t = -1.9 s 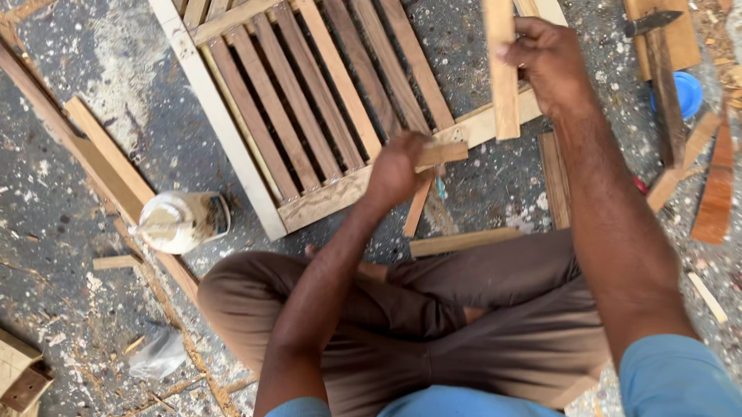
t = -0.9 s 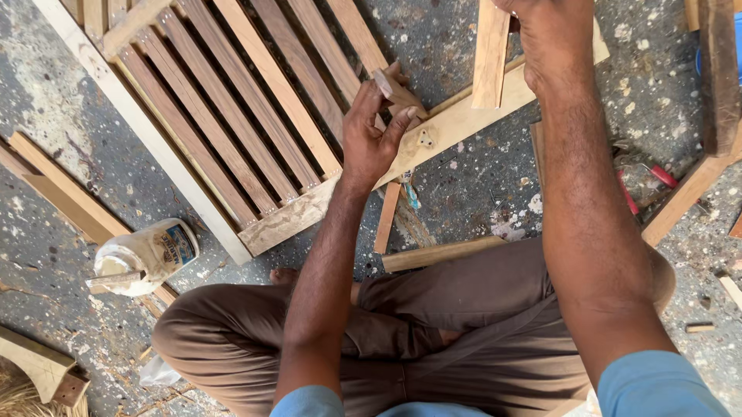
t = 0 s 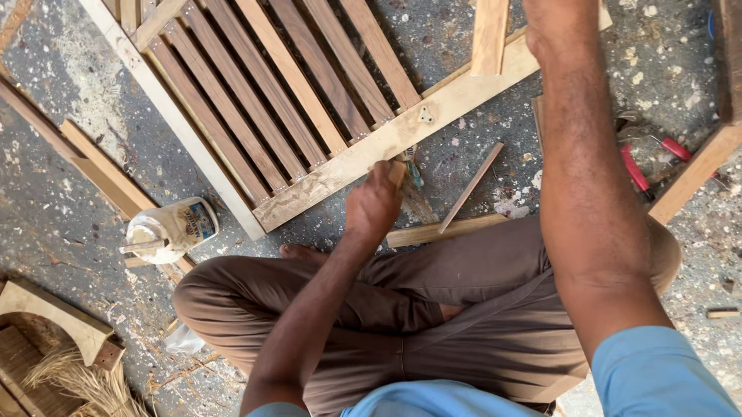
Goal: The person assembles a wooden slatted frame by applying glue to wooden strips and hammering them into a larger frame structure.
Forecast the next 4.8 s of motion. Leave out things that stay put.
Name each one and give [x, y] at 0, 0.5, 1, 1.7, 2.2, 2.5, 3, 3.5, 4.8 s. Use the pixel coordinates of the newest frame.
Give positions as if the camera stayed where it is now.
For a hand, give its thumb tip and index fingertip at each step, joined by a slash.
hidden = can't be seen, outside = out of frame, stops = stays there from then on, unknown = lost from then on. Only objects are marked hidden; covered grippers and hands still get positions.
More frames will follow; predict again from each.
long light wooden slat: hidden hidden [477, 31] [396, 8] [393, 16] [398, 20] [386, 18] [413, 40] [413, 40]
small orange wooden spacer block: [397, 175] [405, 68] [410, 70] [403, 72] [404, 71] [397, 65] [394, 65] [400, 69] [416, 81]
left hand: [403, 188]/[385, 176] [415, 83]/[402, 62] [425, 87]/[408, 59] [417, 90]/[407, 61] [419, 88]/[409, 61] [414, 85]/[401, 54] [411, 84]/[398, 54] [413, 88]/[401, 58] [425, 101]/[414, 79]

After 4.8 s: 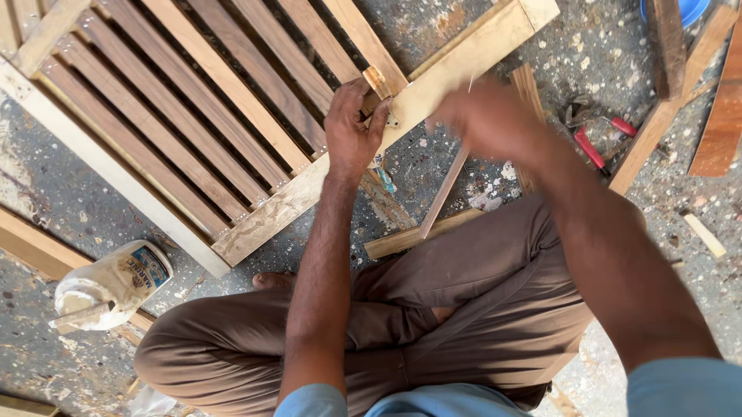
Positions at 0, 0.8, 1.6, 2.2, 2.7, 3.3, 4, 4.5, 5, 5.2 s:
short brown wooden strip: [445, 189] [505, 54] [448, 18] [434, 33] [432, 34] [427, 59] stops
small orange wooden spacer block: [377, 82] [411, 177] [406, 180] [406, 180] [406, 180] [406, 180] [407, 191] [448, 219] stops
left hand: [388, 101]/[374, 80] [385, 191]/[387, 188] [362, 177]/[348, 137] [368, 179]/[351, 141] [368, 179]/[351, 140] [371, 177]/[350, 140] [391, 209]/[387, 189] [461, 190]/[465, 185] [468, 171]/[472, 171] [455, 169]/[465, 161]
right hand: [463, 128]/[436, 127] [523, 80]/[518, 58] [485, 15]/outside [467, 18]/[428, 22] [456, 24]/[420, 32] [460, 116]/[445, 119] [456, 148]/[460, 143] [474, 124]/[483, 112] [471, 101]/[478, 82] [471, 100]/[477, 79]

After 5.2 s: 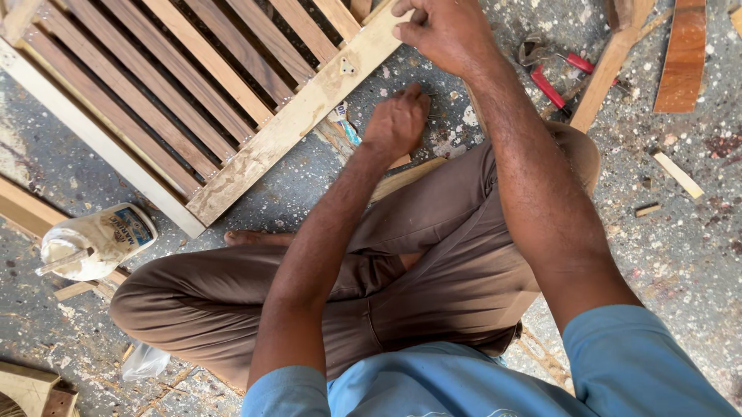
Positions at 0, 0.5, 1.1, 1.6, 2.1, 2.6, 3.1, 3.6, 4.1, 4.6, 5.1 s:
small orange wooden spacer block: [400, 161] [400, 161] [343, 81] [301, 19] [316, 15] [317, 14] [315, 14] [317, 14] [361, 86] [292, 0] [314, 9]
left hand: [405, 116]/[415, 106] [366, 130]/[377, 125] [347, 103]/[341, 100] [309, 30]/[293, 14] [331, 32]/[310, 5] [326, 34]/[315, 13] [326, 35]/[315, 16] [328, 36]/[318, 18] [344, 107]/[348, 102] [303, 22]/[290, 9] [330, 30]/[310, 13]
right hand: [398, 32]/[402, 9] [399, 20]/[404, 11] [390, 11]/[395, 3] [361, 14]/outside [365, 16]/outside [363, 12]/outside [362, 12]/outside [371, 27]/[350, 35] [367, 21]/[349, 33] [378, 26]/[351, 31] [378, 17]/[353, 25]

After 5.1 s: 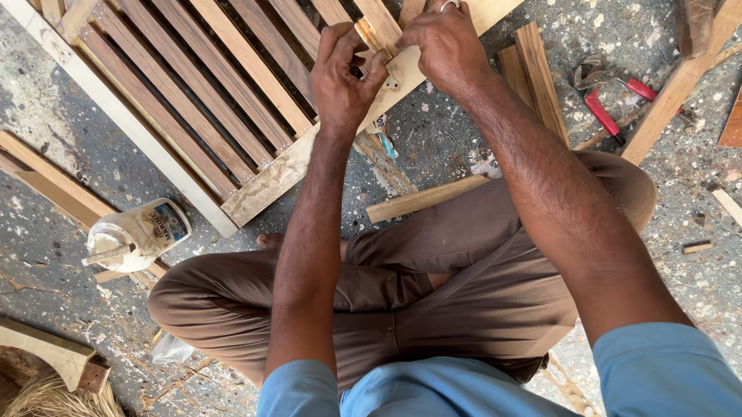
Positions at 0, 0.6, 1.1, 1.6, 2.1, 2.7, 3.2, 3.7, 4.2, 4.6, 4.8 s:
small orange wooden spacer block: [371, 36] [383, 41] [386, 47] stops
hammer with wooden handle: [694, 27] [694, 27] [694, 27] [694, 27] [694, 27] [694, 27] [680, 20] [665, 13] [651, 6] outside [508, 14]
left hand: [383, 52]/[365, 35] [381, 61]/[372, 40] [346, 79]/[343, 66] [352, 20]/[361, 7] [359, 9]/outside [401, 11]/[406, 7] [409, 28]/[410, 20] [410, 39]/[413, 32] [411, 38]/[413, 34] [410, 42]/[411, 36] [414, 42]/[425, 11]
right hand: [431, 38]/[405, 44] [427, 44]/[405, 51] [441, 47]/[420, 37] [458, 57]/[426, 54] [444, 44]/[415, 53] [438, 48]/[411, 52] outside outside outside [567, 35]/outside [531, 73]/[550, 32]

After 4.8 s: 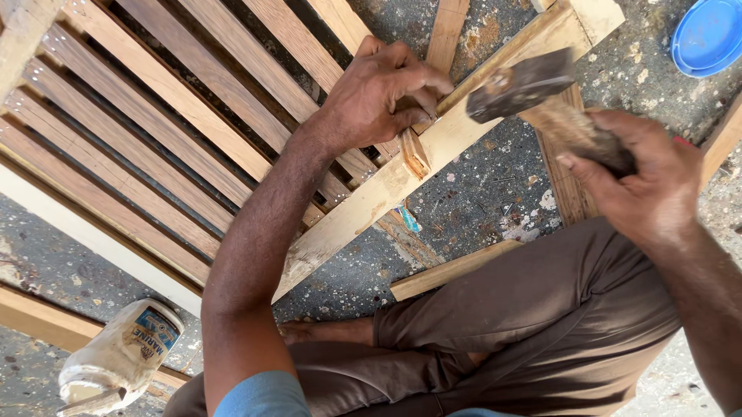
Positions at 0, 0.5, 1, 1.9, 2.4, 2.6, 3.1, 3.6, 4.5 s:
hammer with wooden handle: [576, 130] [555, 130] [526, 137] [555, 127] [549, 124] [552, 124] [532, 135] [538, 134] [520, 127]
left hand: [436, 119]/[451, 91] [438, 120]/[455, 87] [440, 123]/[467, 76] [441, 118]/[461, 87] [411, 116]/[424, 85] [405, 117]/[420, 89] [408, 114]/[435, 93] [407, 113]/[436, 90] [414, 110]/[439, 92]
right hand: [571, 154]/[595, 117] [555, 160]/[579, 119] [540, 159]/[542, 136] [560, 152]/[571, 124] [550, 154]/[566, 125] [551, 155]/[569, 126] [538, 162]/[549, 134] [544, 157]/[555, 131] [532, 151]/[539, 124]

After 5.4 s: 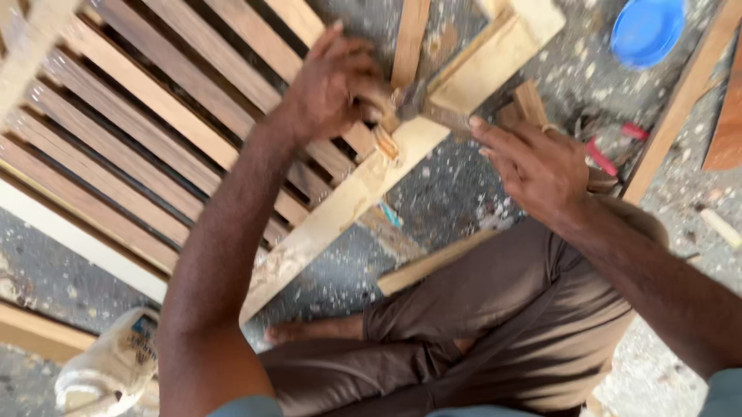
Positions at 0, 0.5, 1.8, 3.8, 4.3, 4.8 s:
small orange wooden spacer block: [386, 144] [386, 144] [386, 144] [436, 220] [405, 230] [405, 230]
hammer with wooden handle: [466, 125] [469, 129] [464, 126] hidden hidden [546, 87]
left hand: [376, 116]/[397, 96] [377, 121]/[398, 104] [371, 116]/[391, 95] [439, 221]/[429, 205] [477, 196]/[472, 191] [362, 130]/[367, 125]
right hand: [486, 144]/[485, 122] [480, 160]/[477, 138] [501, 139]/[472, 124] [534, 94]/[536, 109] unknown

